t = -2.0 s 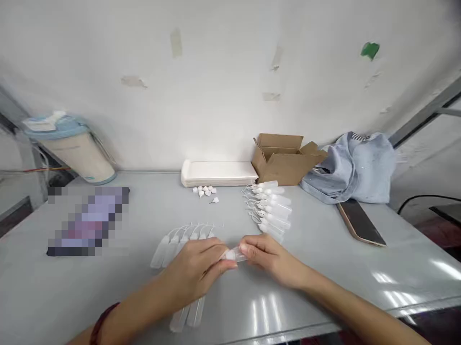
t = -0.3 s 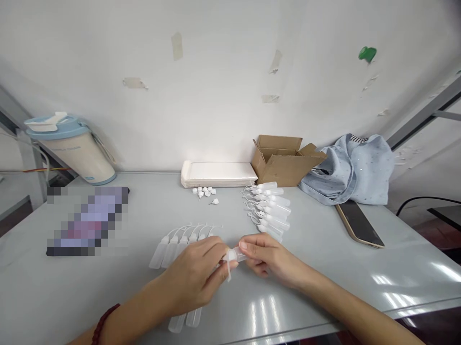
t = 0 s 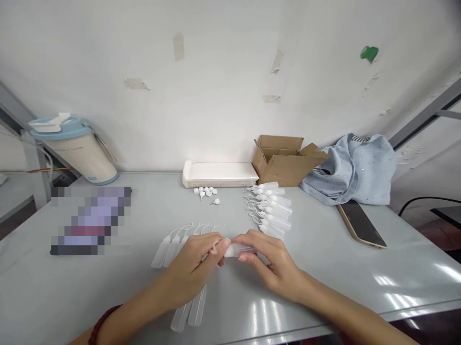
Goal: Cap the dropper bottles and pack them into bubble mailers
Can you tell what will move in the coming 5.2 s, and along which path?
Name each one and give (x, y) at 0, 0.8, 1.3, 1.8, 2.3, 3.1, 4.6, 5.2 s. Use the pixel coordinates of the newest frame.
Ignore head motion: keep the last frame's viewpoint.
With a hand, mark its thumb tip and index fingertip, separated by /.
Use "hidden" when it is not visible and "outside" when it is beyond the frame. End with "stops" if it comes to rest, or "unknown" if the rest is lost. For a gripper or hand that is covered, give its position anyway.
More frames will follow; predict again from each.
translucent dropper bottle: (241, 250) (240, 251) (274, 204) (275, 210) hidden hidden hidden hidden
translucent dropper bottle: (197, 307) (197, 307) (197, 307) (197, 307) (197, 307) (226, 296) (245, 242) (244, 241)
white needle-tip cap: (228, 250) (231, 252) (261, 200) hidden hidden hidden hidden hidden
white needle-tip cap: (217, 201) (217, 201) (217, 201) (217, 202) (205, 213) (212, 223) (218, 233) (222, 237)
left hand: (226, 241)/(219, 270) (232, 255)/(222, 271) (211, 209)/(212, 211) (217, 203)/(215, 209) (206, 215)/(202, 217) (213, 225)/(211, 226) (219, 235)/(220, 235) (224, 250)/(234, 249)
right hand: (241, 254)/(229, 246) (240, 242)/(238, 259) (270, 205)/(268, 201) (276, 211)/(275, 209) (224, 301)/(210, 286) (216, 316)/(226, 311) (244, 246)/(235, 237) (241, 246)/(232, 234)

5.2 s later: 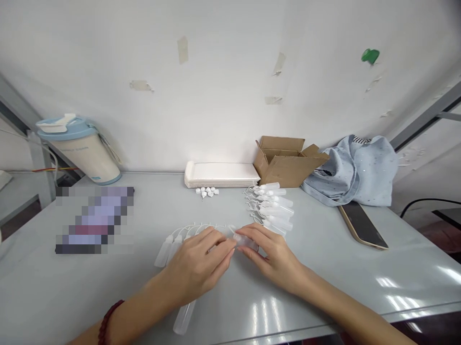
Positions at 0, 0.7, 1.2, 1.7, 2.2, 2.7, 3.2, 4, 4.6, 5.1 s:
translucent dropper bottle: (246, 241) (243, 245) (250, 236) (244, 242) (241, 246) (248, 245) (249, 250) (246, 252) (247, 241) (243, 248)
white needle-tip cap: (224, 237) (229, 243) (230, 247) (230, 249) (232, 246) (234, 244) (233, 250) (232, 251) (232, 243) (234, 252)
left hand: (226, 250)/(236, 249) (231, 243)/(231, 249) (230, 252)/(231, 246) (230, 254)/(229, 240) (235, 246)/(234, 250) (227, 248)/(239, 253) (238, 248)/(238, 265) (233, 254)/(238, 266) (232, 243)/(237, 251) (232, 257)/(233, 262)
right hand: (243, 247)/(234, 235) (242, 251)/(232, 239) (247, 240)/(241, 230) (249, 245)/(233, 245) (246, 248)/(236, 242) (239, 248)/(240, 236) (245, 255)/(240, 248) (244, 256)/(236, 246) (244, 245)/(238, 239) (245, 239)/(241, 254)

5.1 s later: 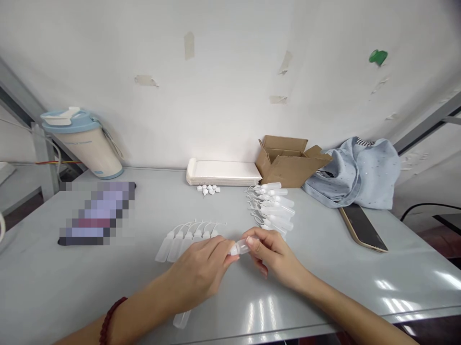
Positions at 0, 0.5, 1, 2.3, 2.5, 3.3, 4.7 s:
translucent dropper bottle: (243, 246) (244, 248) (244, 251) (276, 199) (285, 192) hidden hidden
translucent dropper bottle: (182, 318) (182, 318) (182, 318) (182, 318) (182, 318) (182, 318) (201, 305)
white needle-tip cap: (234, 249) (232, 250) (235, 253) (263, 195) (273, 189) hidden hidden
left hand: (232, 255)/(233, 260) (236, 252)/(224, 280) (235, 258)/(228, 266) (216, 226)/(218, 229) (214, 224)/(216, 228) (203, 195)/(204, 193) (207, 204)/(206, 206)
right hand: (245, 237)/(241, 252) (250, 253)/(238, 247) (242, 235)/(256, 256) (274, 199)/(271, 194) (280, 191)/(278, 186) (255, 223)/(247, 218) (205, 331)/(190, 323)

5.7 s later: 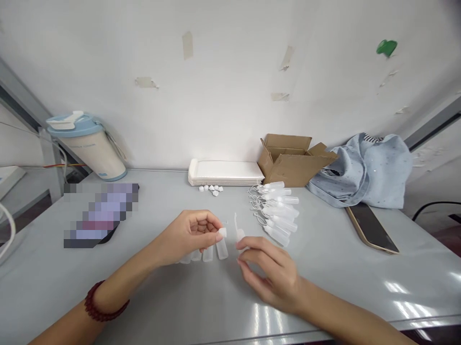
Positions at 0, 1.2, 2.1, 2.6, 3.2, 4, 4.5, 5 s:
white needle-tip cap: (222, 233) (230, 245) (235, 242) (234, 246) (238, 251) (233, 246) stops
left hand: (225, 234)/(222, 236) (231, 240)/(225, 254) (230, 245)/(238, 248) (234, 242)/(232, 260) (230, 257)/(231, 262) (233, 249)/(221, 270) (234, 251)/(229, 263) (235, 247)/(222, 268)
right hand: (247, 260)/(239, 265) (240, 255)/(236, 246) (242, 233)/(240, 248) (242, 243)/(240, 241) (241, 235)/(245, 244) (243, 248)/(238, 246) (244, 237)/(244, 247) (242, 241)/(237, 247)

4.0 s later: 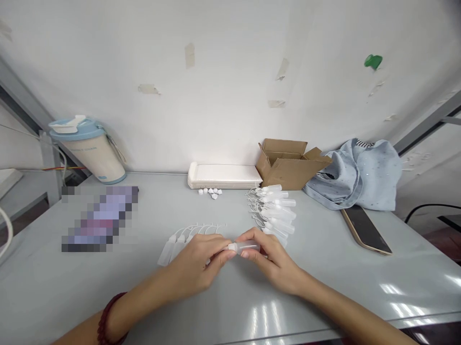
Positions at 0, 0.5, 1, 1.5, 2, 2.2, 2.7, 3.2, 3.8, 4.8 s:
translucent dropper bottle: (246, 248) (242, 249) (244, 248) (250, 221) (251, 226) (251, 226) (251, 226) hidden hidden hidden
translucent dropper bottle: (221, 248) (221, 248) (221, 248) (221, 248) (221, 248) (217, 248) (230, 242) (246, 225) (239, 240) (243, 241)
white needle-tip cap: (233, 247) (234, 249) (234, 249) (239, 216) (244, 220) stops
white needle-tip cap: (214, 196) (214, 196) (214, 196) (214, 196) (216, 199) (213, 204) (211, 220) (221, 236) (226, 236) (229, 237)
left hand: (232, 250)/(221, 272) (234, 253)/(228, 265) (234, 249)/(222, 270) (209, 212)/(214, 209) (215, 200)/(219, 202) (213, 204)/(212, 207) (211, 223)/(208, 223) (227, 240)/(224, 240) (228, 236)/(229, 246) (231, 241)/(235, 237)
right hand: (242, 250)/(237, 247) (243, 239)/(243, 249) (241, 242)/(236, 249) (252, 224)/(243, 217) (234, 250)/(222, 242) (221, 272)/(213, 259) (229, 255)/(226, 251) (249, 228)/(251, 230) (241, 240)/(241, 241) (243, 232)/(243, 238)

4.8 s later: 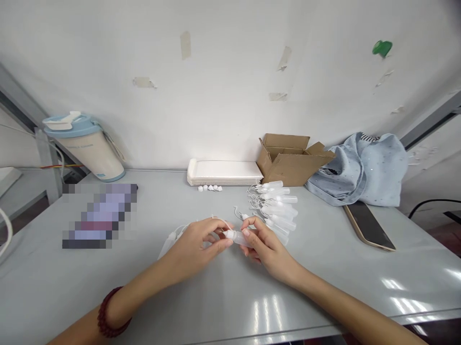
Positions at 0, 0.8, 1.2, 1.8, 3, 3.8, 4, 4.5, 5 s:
translucent dropper bottle: (243, 239) (242, 241) (243, 241) (246, 239) (242, 238) (254, 216) (258, 211) (258, 215) (258, 219)
white needle-tip cap: (229, 235) (230, 240) (232, 240) (232, 238) (230, 238) (242, 212) (250, 207) (249, 213) (249, 213)
left hand: (231, 238)/(235, 235) (231, 239)/(231, 253) (233, 239)/(230, 252) (232, 238)/(226, 259) (230, 237)/(225, 256) (215, 219)/(218, 221) (203, 207)/(205, 212) (193, 194)/(196, 191) (197, 193)/(201, 194)
right hand: (243, 229)/(244, 235) (243, 229)/(244, 238) (242, 227)/(244, 237) (245, 239)/(242, 244) (239, 237)/(235, 239) (253, 217)/(250, 212) (257, 212)/(255, 209) (243, 236)/(237, 233) (220, 284)/(208, 256)

